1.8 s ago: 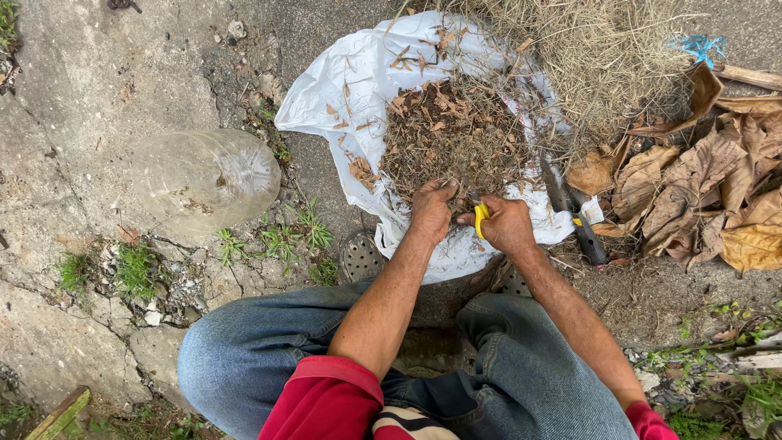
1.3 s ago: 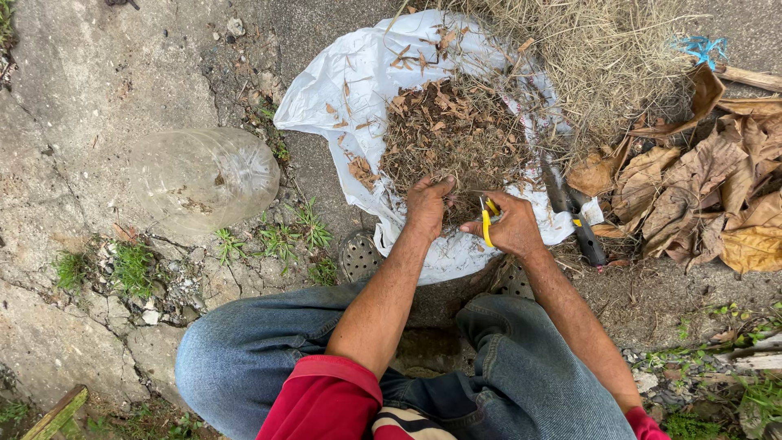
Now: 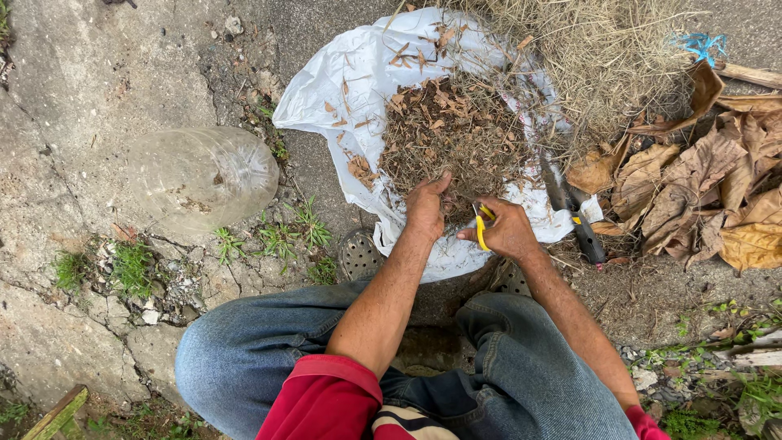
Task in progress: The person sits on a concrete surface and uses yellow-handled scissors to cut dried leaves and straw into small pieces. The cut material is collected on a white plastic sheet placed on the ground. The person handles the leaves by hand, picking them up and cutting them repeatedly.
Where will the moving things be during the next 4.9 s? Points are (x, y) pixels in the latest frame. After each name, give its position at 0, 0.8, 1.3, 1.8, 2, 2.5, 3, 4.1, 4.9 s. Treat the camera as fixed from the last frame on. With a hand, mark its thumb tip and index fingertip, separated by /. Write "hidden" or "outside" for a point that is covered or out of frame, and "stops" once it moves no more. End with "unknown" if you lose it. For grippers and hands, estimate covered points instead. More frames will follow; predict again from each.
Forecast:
yellow-handled scissors: (480, 219) (513, 198) (501, 208) (488, 215) (487, 213) (484, 216) (483, 215) (507, 209) (482, 208)
handful of dry straw and leaf bits: (455, 192) (449, 180) (446, 173) (454, 182) (454, 184) (456, 189) (457, 188) (464, 176) (450, 141)
left hand: (443, 174)/(445, 177) (481, 187)/(485, 141) (447, 180)/(439, 163) (467, 194)/(457, 166) (466, 199)/(452, 172) (464, 205)/(452, 177) (460, 209)/(456, 182) (465, 204)/(458, 163) (458, 183)/(444, 113)
right hand: (457, 238)/(475, 200) (489, 203)/(508, 196) (481, 215)/(495, 204) (467, 235)/(477, 204) (467, 232)/(490, 218) (468, 232)/(486, 222) (466, 233)/(481, 218) (487, 229)/(514, 219) (451, 235)/(478, 224)

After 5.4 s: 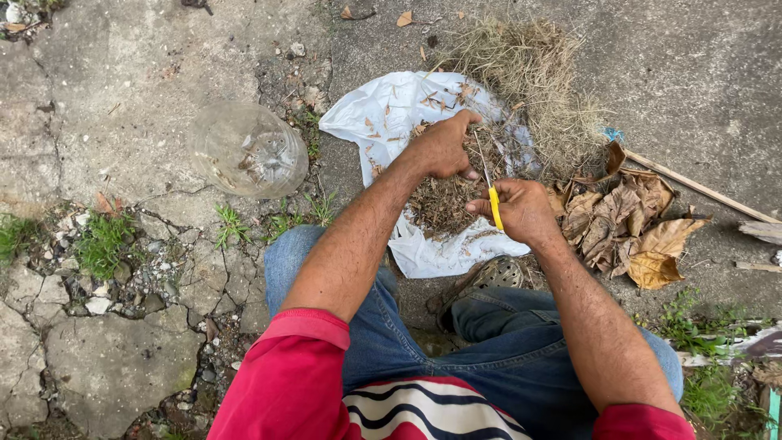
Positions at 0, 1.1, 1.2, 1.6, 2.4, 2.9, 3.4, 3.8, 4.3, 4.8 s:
yellow-handled scissors: (491, 191) (493, 180) (491, 180) (505, 183) (495, 179) (506, 182) (512, 170) (509, 164) stops
handful of dry straw and leaf bits: (478, 148) (476, 125) (477, 125) (471, 120) (478, 126) (478, 127) (480, 117) (480, 102) (483, 106) (483, 117)
left hand: (477, 179)/(476, 119) (476, 163)/(472, 93) (476, 164)/(472, 92) (474, 155)/(469, 84) (479, 166)/(467, 75) (480, 163)/(464, 67) (491, 154)/(471, 49) (489, 120)/(481, 89) (489, 126)/(483, 104) (489, 139)/(479, 119)
right hand: (468, 209)/(485, 207) (468, 199)/(484, 191) (467, 198)/(485, 196) (477, 209)/(491, 174) (470, 197)/(497, 197) (480, 214)/(503, 170) (486, 190)/(512, 188) (482, 182)/(499, 176) (483, 186)/(502, 183) (477, 183)/(493, 185)

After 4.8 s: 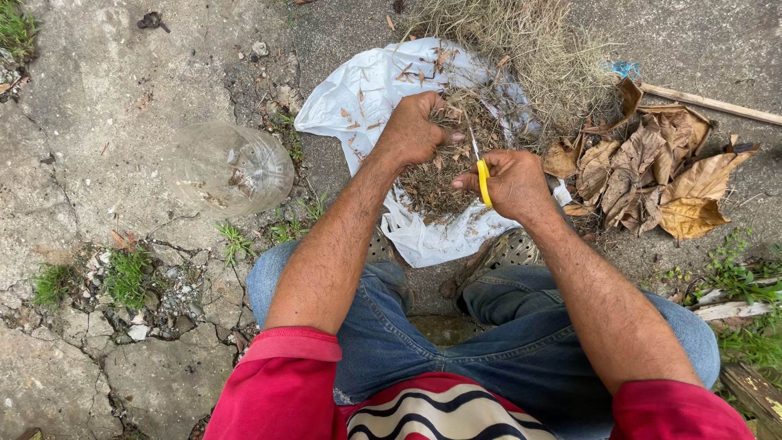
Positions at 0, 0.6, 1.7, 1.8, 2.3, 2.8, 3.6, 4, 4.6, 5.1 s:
handful of dry straw and leaf bits: (453, 117) (443, 109) (445, 108) (446, 107) (442, 109) (449, 116) (450, 109) (446, 109) (446, 112) (433, 101)
left hand: (462, 139)/(450, 120) (454, 129)/(444, 106) (445, 132)/(440, 99) (447, 134)/(441, 96) (441, 136)/(439, 100) (450, 145)/(441, 120) (454, 126)/(443, 103) (455, 130)/(437, 102) (458, 133)/(445, 103) (454, 114)/(437, 106)
right hand: (454, 185)/(471, 185) (449, 189)/(484, 192) (453, 194)/(478, 183) (452, 196)/(480, 189) (454, 192)/(486, 190) (452, 191)/(483, 193) (461, 194)/(472, 163) (459, 192)/(482, 179) (460, 189)/(479, 184) (462, 191)/(477, 170)

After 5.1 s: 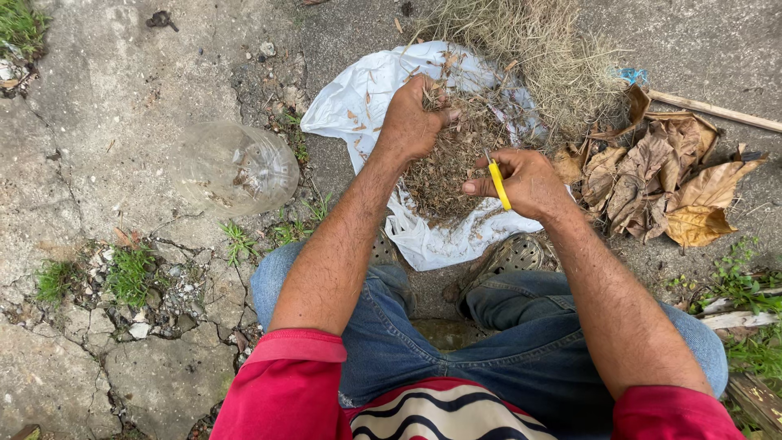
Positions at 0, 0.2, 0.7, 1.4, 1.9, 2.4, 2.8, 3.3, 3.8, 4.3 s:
handful of dry straw and leaf bits: (437, 99) (442, 101) (448, 107) (454, 110) (452, 111) (455, 111) (455, 117) (453, 97) (453, 108) (455, 103)
left hand: (458, 113)/(441, 104) (459, 116)/(441, 104) (450, 123)/(443, 95) (464, 132)/(448, 100) (470, 138)/(447, 103) (457, 135)/(446, 67) (464, 137)/(443, 49) (457, 111)/(454, 79) (466, 115)/(454, 109) (457, 105)/(459, 95)
right hand: (465, 191)/(481, 169) (461, 193)/(473, 167) (464, 190)/(478, 181) (460, 190)/(478, 177) (462, 182)/(488, 181) (460, 194)/(491, 183) (468, 191)/(490, 184) (471, 182)/(487, 177) (468, 187)/(482, 171) (466, 186)/(479, 170)

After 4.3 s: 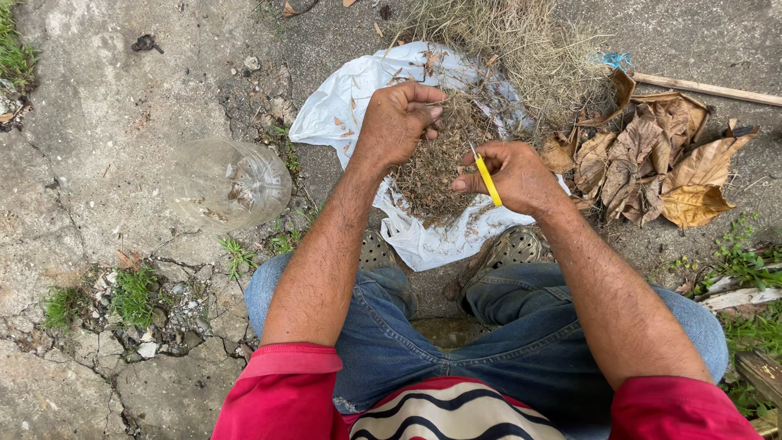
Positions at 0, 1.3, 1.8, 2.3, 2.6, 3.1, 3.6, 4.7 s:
yellow-handled scissors: (480, 166) (478, 165) (480, 166) (479, 167) (479, 164) (488, 156) (539, 133) (540, 263)
pile of shredded leaves, straw and soil: (442, 159) (442, 159) (442, 159) (442, 159) (442, 159) (442, 159) (442, 159) (435, 188)
left hand: (439, 110)/(441, 100) (440, 114)/(425, 95) (442, 117)/(426, 96) (447, 122)/(444, 118) (448, 126)/(444, 124) (444, 137)/(442, 118) (423, 121)/(430, 110) (429, 225)/(393, 178)
right hand: (454, 187)/(467, 171) (448, 186)/(467, 173) (450, 184)/(466, 172) (448, 189)/(465, 175) (449, 186)/(467, 182) (452, 178)/(484, 179) (542, 170)/(541, 129) (454, 211)/(474, 168)

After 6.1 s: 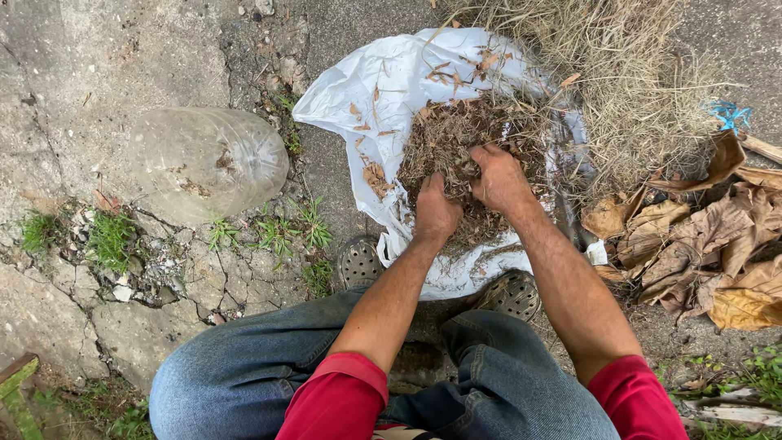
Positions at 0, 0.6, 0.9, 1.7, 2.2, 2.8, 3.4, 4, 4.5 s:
left hand: (456, 209)/(446, 184) (455, 173)/(468, 125) (460, 175)/(473, 147) (448, 212)/(449, 191) (442, 199)/(442, 182) (443, 199)/(441, 189) (463, 230)/(434, 179) (481, 203)/(476, 178) (468, 196)/(470, 188)
right hand: (476, 184)/(474, 154) (485, 213)/(473, 180) (481, 195)/(489, 171) (469, 206)/(482, 173) (479, 193)/(475, 171) (480, 225)/(508, 184) (486, 207)/(492, 178) (490, 225)/(507, 185) (495, 207)/(491, 187)

